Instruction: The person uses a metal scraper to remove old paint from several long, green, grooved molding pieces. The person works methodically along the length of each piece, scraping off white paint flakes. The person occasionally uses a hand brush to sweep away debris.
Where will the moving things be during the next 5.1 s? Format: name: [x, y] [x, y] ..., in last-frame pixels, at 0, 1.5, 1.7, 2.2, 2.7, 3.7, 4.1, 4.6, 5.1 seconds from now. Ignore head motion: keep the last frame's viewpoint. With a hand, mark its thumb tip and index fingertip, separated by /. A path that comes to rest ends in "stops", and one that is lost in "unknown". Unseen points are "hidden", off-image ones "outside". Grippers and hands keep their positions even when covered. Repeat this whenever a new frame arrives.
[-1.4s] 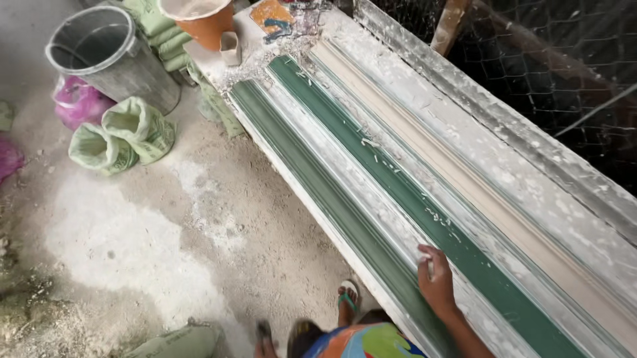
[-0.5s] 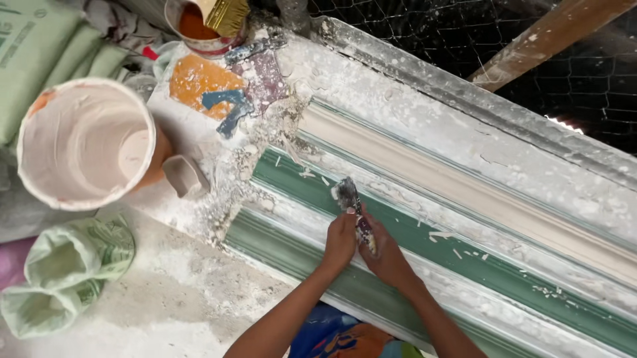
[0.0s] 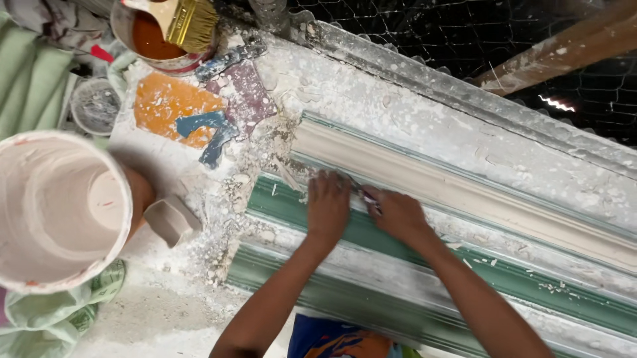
metal scraper with purple handle: [364, 195] [282, 146] [284, 146] [368, 178] [456, 224] [502, 227] outside outside outside
left hand: [344, 192]/[348, 180] [266, 151]/[281, 139] [270, 147]/[281, 139] [339, 176]/[377, 178] [438, 228]/[456, 229] [479, 220]/[494, 229] [634, 284]/outside outside outside
right hand: [368, 206]/[363, 190] [526, 271]/[543, 263] [525, 261]/[539, 257] [527, 263]/[537, 255] [539, 271]/[540, 261] [536, 260]/[546, 257] [507, 277]/[511, 260] outside outside

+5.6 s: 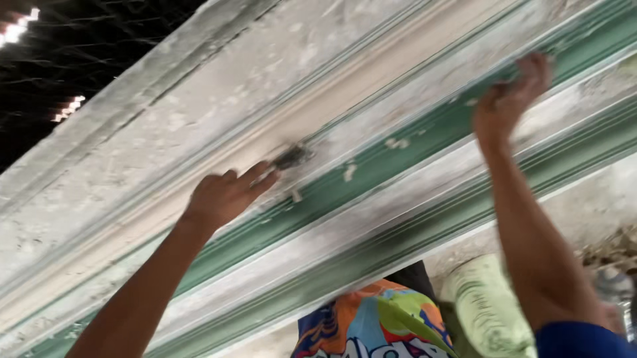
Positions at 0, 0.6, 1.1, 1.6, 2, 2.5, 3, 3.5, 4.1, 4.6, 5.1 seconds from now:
metal scraper with purple handle: [279, 163] [426, 65] outside outside [466, 29] [456, 35] [534, 50] [361, 82] [281, 147] [185, 207] [100, 264]
left hand: [245, 180]/[278, 172] [397, 79]/[429, 64] outside [542, 9]/outside [458, 51]/[454, 37] [443, 61]/[448, 36] [522, 103]/[516, 72] [243, 225]/[223, 220] [242, 224]/[225, 219] [254, 218]/[243, 216] [135, 349]/[123, 345]
right hand: [502, 79]/[517, 59] [492, 83]/[512, 48] [490, 82]/[511, 47] [489, 79]/[499, 60] [481, 85]/[500, 56] [488, 80]/[504, 51] [523, 56]/[475, 59] [354, 96]/[363, 65] [274, 166]/[276, 130] [180, 223]/[176, 190] [97, 280]/[97, 254]

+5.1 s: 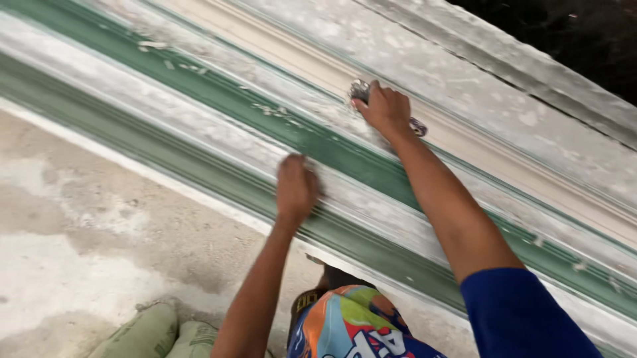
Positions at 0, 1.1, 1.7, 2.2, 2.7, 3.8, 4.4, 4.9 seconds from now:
metal scraper with purple handle: [370, 97] outside outside outside outside outside outside outside
left hand: [309, 172]/[306, 157] [39, 53]/[38, 35] outside outside outside outside outside outside
right hand: [353, 101]/[375, 89] outside outside outside outside outside [220, 38]/[248, 42] [234, 59]/[249, 46]

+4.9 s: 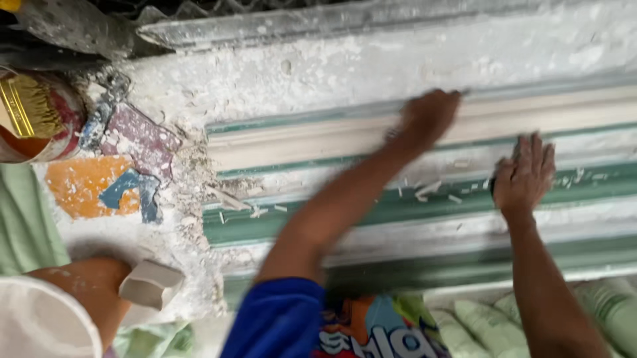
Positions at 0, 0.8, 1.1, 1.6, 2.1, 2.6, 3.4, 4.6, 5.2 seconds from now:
metal scraper with purple handle: [438, 107] [457, 107] [286, 132] [633, 80] [440, 118] outside outside outside outside
left hand: [446, 107]/[452, 102] [456, 110]/[456, 103] [270, 139]/[283, 127] outside [430, 131]/[445, 110] outside outside outside outside
right hand: [514, 159]/[524, 137] [514, 156]/[523, 131] [504, 155]/[526, 131] [546, 153]/[533, 138] outside [632, 159]/outside outside outside outside

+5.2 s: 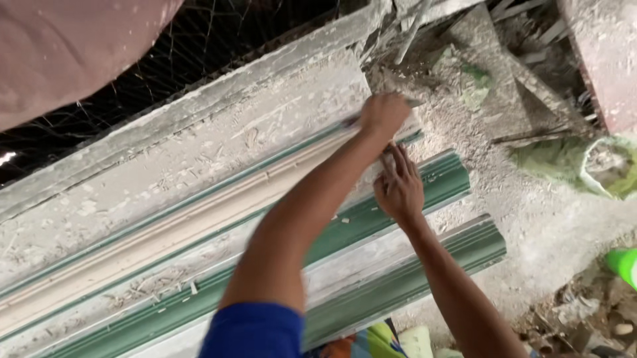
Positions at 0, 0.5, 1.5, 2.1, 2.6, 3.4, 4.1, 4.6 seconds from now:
metal scraper with purple handle: [388, 111] [175, 198] [288, 201] [304, 128] [119, 218] outside outside outside
left hand: [391, 110]/[393, 119] [186, 198]/[174, 219] [266, 248]/[260, 226] [96, 322]/[80, 312] [104, 320]/[82, 309] outside outside outside
right hand: [381, 177]/[379, 153] [371, 174]/[376, 145] [274, 195]/[279, 192] [289, 146]/[312, 121] [106, 237]/[120, 210] outside outside outside

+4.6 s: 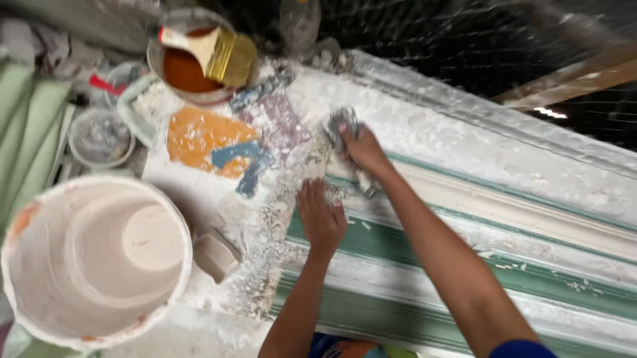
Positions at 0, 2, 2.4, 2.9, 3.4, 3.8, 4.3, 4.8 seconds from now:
metal scraper with purple handle: [350, 147] [287, 161] [268, 188] [253, 258] [259, 261] [259, 288] [260, 288] [289, 226]
green hand brush: hidden outside [407, 282] [286, 205] [229, 157] stops
long bright green grooved mold: [547, 283] [547, 283] [547, 283] [547, 283] [547, 283] [487, 296] [497, 301] [520, 306]
left hand: [338, 201]/[324, 182] [283, 193]/[279, 174] [267, 205]/[257, 196] [262, 259]/[251, 246] [265, 284]/[254, 264] [264, 321]/[263, 294] [257, 323]/[261, 297] [291, 252]/[290, 232]
right hand: [343, 123]/[346, 134] [626, 216]/[618, 206] [423, 265]/[417, 266] [313, 205]/[308, 197] [292, 233]/[289, 219] [294, 235]/[290, 223] [300, 236]/[307, 229] [340, 252]/[338, 241]

